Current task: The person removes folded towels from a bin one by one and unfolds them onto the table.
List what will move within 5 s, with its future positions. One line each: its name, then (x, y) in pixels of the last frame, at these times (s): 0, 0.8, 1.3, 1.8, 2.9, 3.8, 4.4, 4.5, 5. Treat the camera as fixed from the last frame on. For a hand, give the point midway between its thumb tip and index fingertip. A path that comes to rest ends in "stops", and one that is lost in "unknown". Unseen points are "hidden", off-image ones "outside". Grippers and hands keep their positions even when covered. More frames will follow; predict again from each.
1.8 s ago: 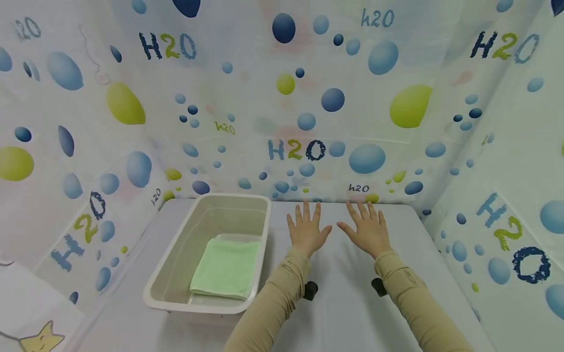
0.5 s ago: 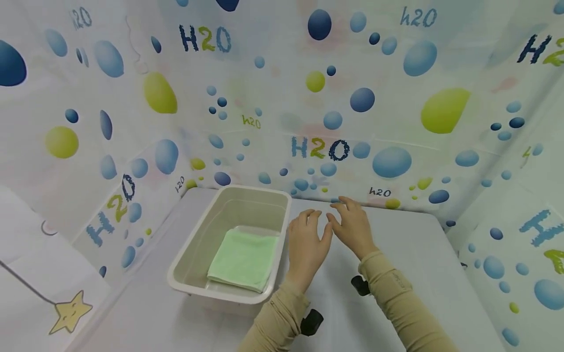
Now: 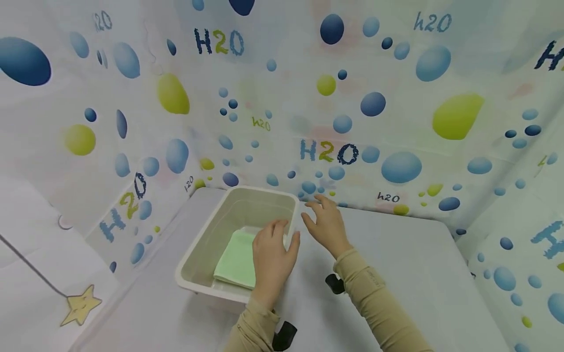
left hand: (286, 228) (243, 265) (223, 287) stops
right hand: (298, 209) (242, 202) (221, 202) (227, 209) (232, 229) (233, 240) (230, 244) (230, 243) (225, 238)

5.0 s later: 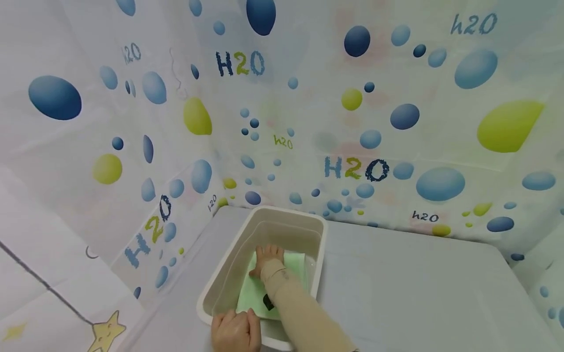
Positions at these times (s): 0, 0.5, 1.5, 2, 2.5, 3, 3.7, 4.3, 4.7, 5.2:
light green towel: (269, 284) (272, 274) (274, 240) (262, 253) (264, 265) (292, 268) (347, 291) (379, 304) (387, 309) (375, 324)
left hand: (240, 323) (239, 323) (262, 299) (266, 291) (264, 297) (267, 290) (311, 290) (343, 288) (352, 293) (343, 307)
right hand: (247, 259) (253, 252) (265, 223) (268, 234) (286, 240) (320, 242) (366, 280) (398, 289) (398, 296) (377, 309)

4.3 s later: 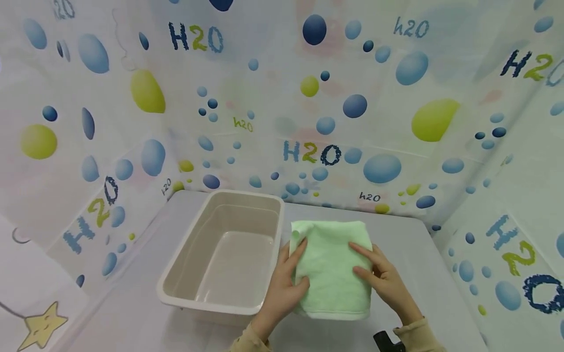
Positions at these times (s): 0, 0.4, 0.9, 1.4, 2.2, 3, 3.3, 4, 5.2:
light green towel: (330, 269) (337, 275) (327, 290) (323, 292) (322, 290) (321, 281) (321, 272) (321, 262) (322, 261)
left hand: (300, 259) (308, 263) (300, 278) (297, 281) (303, 301) (303, 288) (302, 276) (302, 265) (289, 269)
right hand: (346, 255) (346, 263) (329, 278) (330, 283) (326, 302) (324, 287) (323, 278) (322, 267) (293, 247)

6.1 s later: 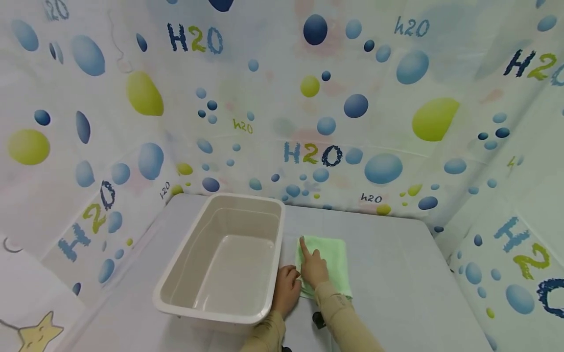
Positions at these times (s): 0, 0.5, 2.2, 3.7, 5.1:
light green towel: (324, 266) (324, 268) (348, 272) (351, 269) (346, 272)
left hand: (291, 277) (294, 278) (296, 279) (303, 274) (303, 275)
right hand: (295, 251) (301, 264) (380, 273) (332, 265) (373, 265)

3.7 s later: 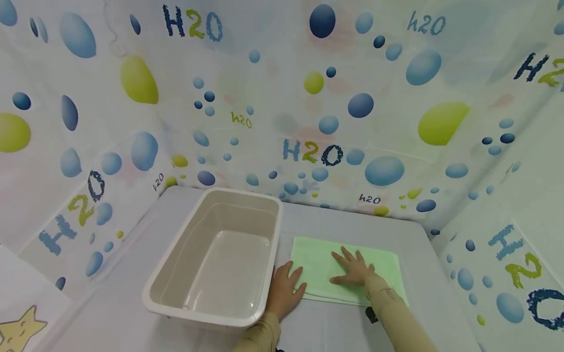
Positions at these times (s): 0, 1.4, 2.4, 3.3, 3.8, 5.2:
light green towel: (345, 271) (340, 274) (339, 272) (334, 274) (331, 276) (328, 275)
left hand: (297, 274) (297, 275) (321, 297) (306, 272) (301, 270) (291, 279)
right hand: (326, 266) (367, 268) (347, 256) (346, 271) (342, 277) (293, 264)

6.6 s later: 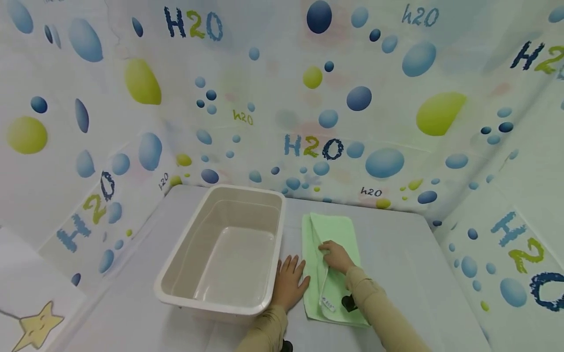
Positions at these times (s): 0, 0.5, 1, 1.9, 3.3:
light green towel: (333, 266) (333, 266) (336, 267) (349, 269) (358, 273)
right hand: (315, 252) (328, 255) (347, 259) (381, 268) (413, 272)

